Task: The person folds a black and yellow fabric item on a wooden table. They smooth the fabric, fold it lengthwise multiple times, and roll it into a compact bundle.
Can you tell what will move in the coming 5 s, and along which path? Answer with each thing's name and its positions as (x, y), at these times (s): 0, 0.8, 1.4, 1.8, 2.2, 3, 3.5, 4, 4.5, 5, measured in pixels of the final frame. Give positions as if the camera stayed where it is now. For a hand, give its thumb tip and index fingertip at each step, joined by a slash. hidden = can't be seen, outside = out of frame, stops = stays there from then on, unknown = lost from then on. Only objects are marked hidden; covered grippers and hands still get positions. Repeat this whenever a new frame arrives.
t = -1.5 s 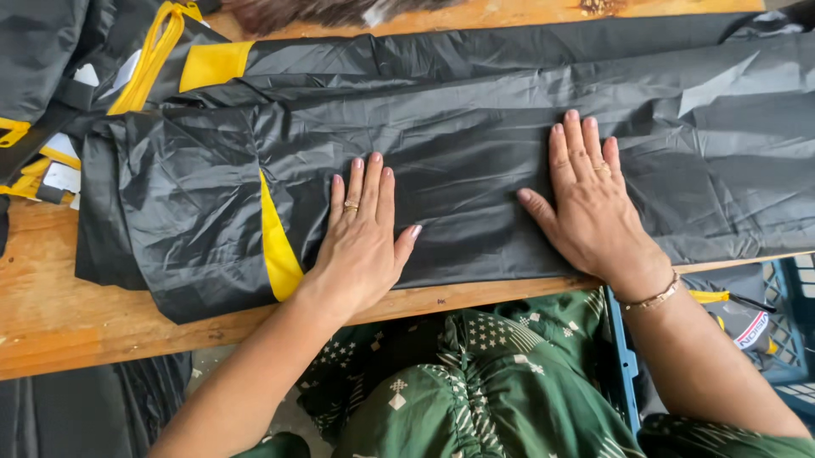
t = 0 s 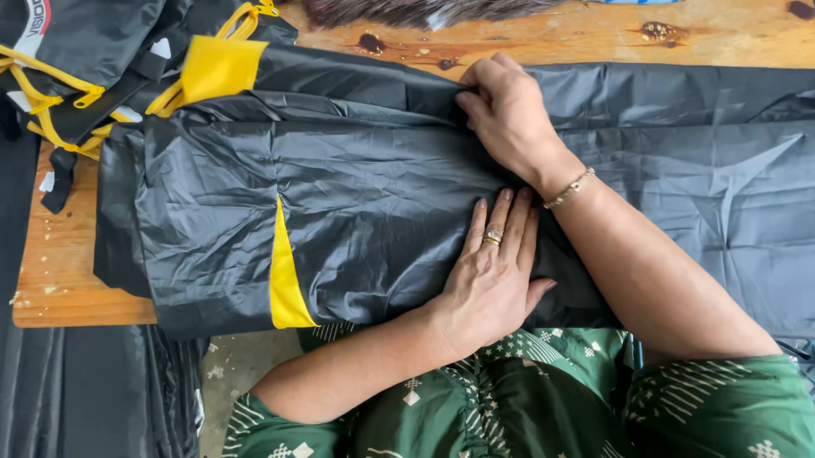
black and yellow fabric item: (490, 191) (380, 175) (406, 177) (411, 177) (418, 174) (417, 176) (413, 173) (410, 173) (407, 174) (418, 190)
left hand: (553, 283)/(533, 207) (437, 217)/(418, 172) (456, 223)/(450, 166) (484, 190)/(464, 133) (500, 188)/(481, 127) (485, 179)/(469, 122) (478, 184)/(465, 128) (477, 177)/(466, 124) (477, 175)/(466, 123) (482, 195)/(474, 144)
right hand: (465, 101)/(469, 96) (322, 73)/(312, 46) (547, 123)/(576, 102) (517, 96)/(549, 94) (538, 112)/(574, 126) (499, 176)/(526, 107) (450, 185)/(477, 119) (465, 188)/(500, 112) (524, 150)/(558, 112) (467, 154)/(487, 101)

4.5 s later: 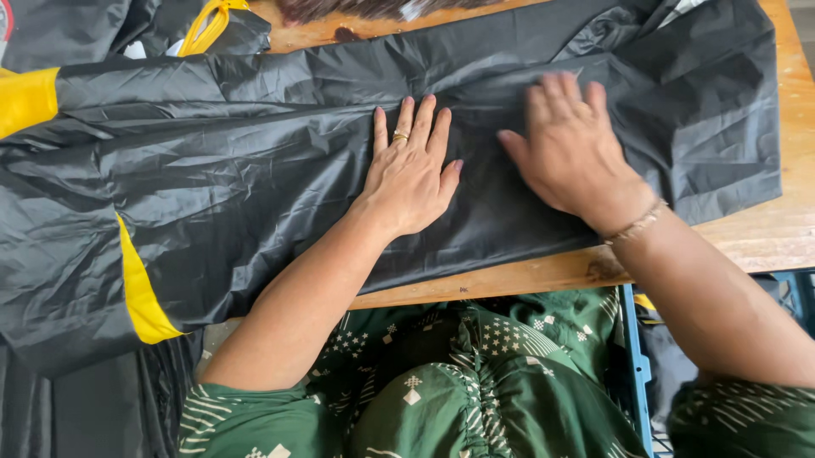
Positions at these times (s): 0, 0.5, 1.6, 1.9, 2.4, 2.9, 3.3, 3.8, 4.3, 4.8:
black and yellow fabric item: (388, 165) (400, 180) (417, 197) (414, 192) (411, 195) (412, 196) (413, 196) (375, 219) (354, 216) (346, 213)
left hand: (457, 163)/(444, 111) (463, 182)/(453, 132) (419, 153)/(415, 108) (421, 150)/(416, 105) (420, 150)/(417, 106) (419, 151)/(416, 105) (419, 151)/(416, 107) (357, 174)/(362, 143) (515, 190)/(512, 136) (504, 186)/(493, 127)
right hand: (502, 134)/(534, 95) (446, 141)/(463, 88) (447, 148)/(441, 105) (479, 121)/(510, 64) (561, 132)/(604, 75) (419, 272)/(438, 192) (500, 230)/(554, 154) (521, 240)/(546, 177) (487, 214)/(509, 151) (580, 161)/(601, 108)

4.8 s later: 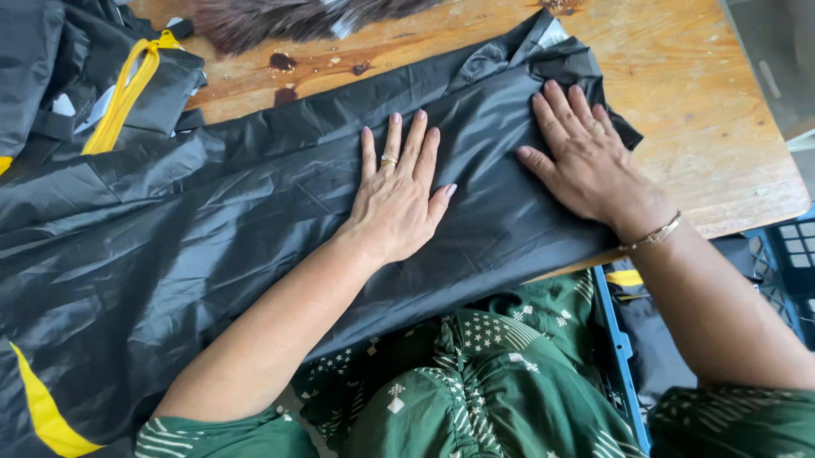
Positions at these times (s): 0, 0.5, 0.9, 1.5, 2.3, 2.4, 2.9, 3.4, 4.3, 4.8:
black and yellow fabric item: (299, 235) (299, 234) (300, 232) (304, 231) (303, 227) (304, 226) (307, 225) (319, 231) (396, 199) (404, 200)
left hand: (452, 187)/(433, 130) (454, 188)/(438, 130) (455, 183)/(446, 128) (453, 188)/(445, 129) (459, 189)/(442, 130) (461, 189)/(447, 129) (463, 189)/(446, 129) (449, 177)/(442, 143) (397, 197)/(383, 143) (256, 165)/(274, 160)
right hand: (521, 152)/(536, 96) (489, 133)/(504, 78) (432, 202)/(444, 131) (418, 245)/(428, 165) (442, 125)/(455, 74) (488, 86)/(510, 42) (433, 118)/(443, 75) (464, 184)/(459, 131) (543, 172)/(607, 117) (497, 129)/(493, 97)

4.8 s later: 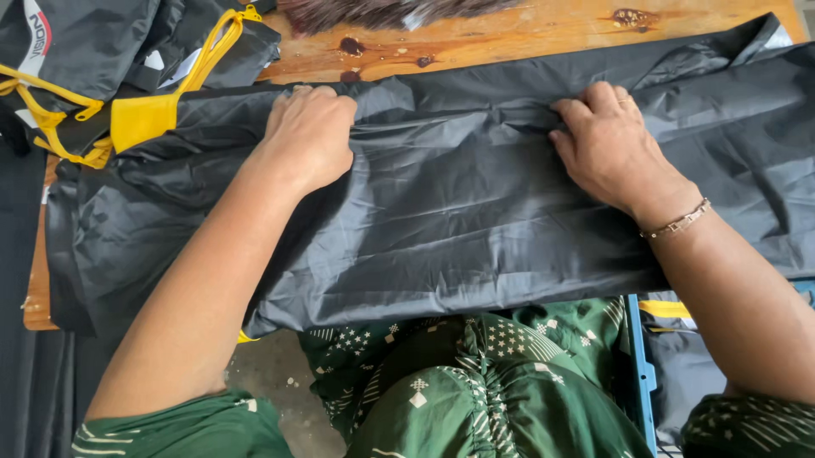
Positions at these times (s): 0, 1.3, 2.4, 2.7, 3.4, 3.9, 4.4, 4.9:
black and yellow fabric item: (452, 193) (457, 186) (454, 220) (462, 218) (469, 215) (473, 218) (468, 221) (461, 219)
left hand: (320, 140)/(335, 138) (470, 220)/(449, 153) (440, 203)/(426, 167) (337, 186)/(321, 155) (364, 162)/(369, 153) (348, 190)/(350, 168) (478, 173)/(479, 117) (477, 176)/(471, 106)
right hand: (555, 136)/(556, 104) (500, 87)/(489, 35) (518, 176)/(531, 196) (530, 179)/(543, 198) (531, 179)/(545, 195) (532, 179)/(541, 198) (546, 188)/(545, 195) (427, 193)/(455, 109)

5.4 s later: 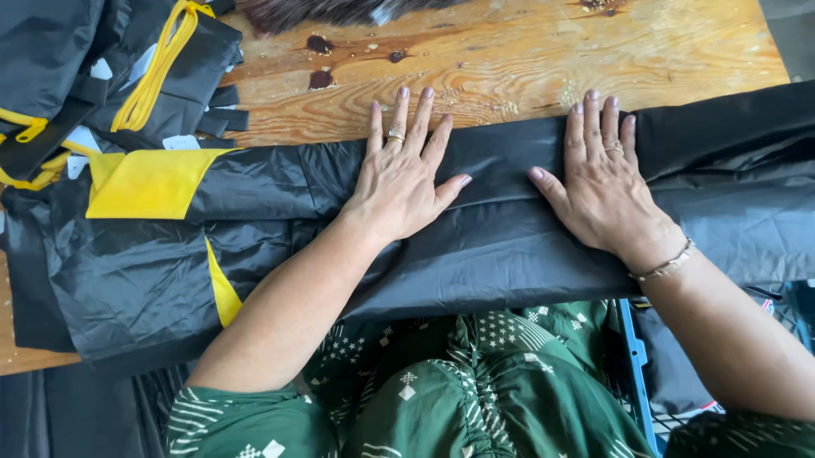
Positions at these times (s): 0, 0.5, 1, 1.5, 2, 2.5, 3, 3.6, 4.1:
black and yellow fabric item: (443, 223) (462, 223) (512, 210) (515, 208) (520, 210) (523, 212) (514, 214) (516, 216) (494, 220)
left hand: (469, 177)/(450, 113) (470, 187)/(456, 124) (391, 170)/(414, 139) (359, 207)/(306, 143) (365, 116)/(352, 114) (339, 119)/(309, 157) (480, 200)/(450, 134) (414, 228)/(382, 164) (408, 252)/(376, 173)
right hand: (534, 174)/(575, 106) (484, 220)/(494, 146) (539, 210)/(552, 153) (549, 204)/(526, 177) (548, 202)/(529, 180) (548, 204)/(532, 176) (545, 203)/(530, 176) (494, 207)/(520, 141) (478, 209)/(504, 130)

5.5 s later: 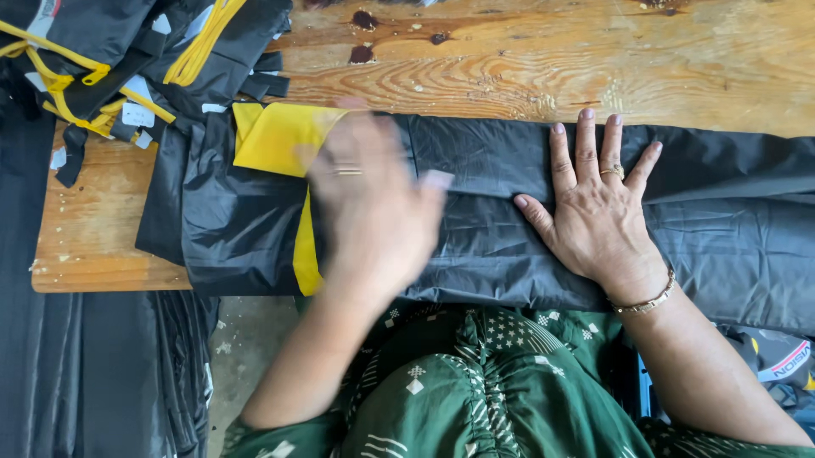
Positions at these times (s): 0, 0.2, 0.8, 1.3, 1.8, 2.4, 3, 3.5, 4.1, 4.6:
black and yellow fabric item: (535, 214) (532, 214) (530, 212) (537, 213) (545, 217) (454, 208) (436, 211) stops
left hand: (445, 175)/(386, 124) (552, 222)/(527, 151) (450, 191)/(403, 125) (387, 153)/(362, 147) (432, 150)/(372, 132) (272, 129)/(193, 114) (469, 182)/(505, 118) (463, 182)/(485, 135) (460, 192)/(483, 142) (458, 180)/(475, 148)
right hand: (515, 202)/(557, 126) (520, 204)/(558, 126) (514, 203)/(557, 128) (516, 204)/(559, 128) (520, 206)/(564, 131) (517, 207)/(534, 135) (507, 175)/(503, 132) (498, 230)/(521, 188) (582, 192)/(609, 198) (614, 180)/(607, 115)

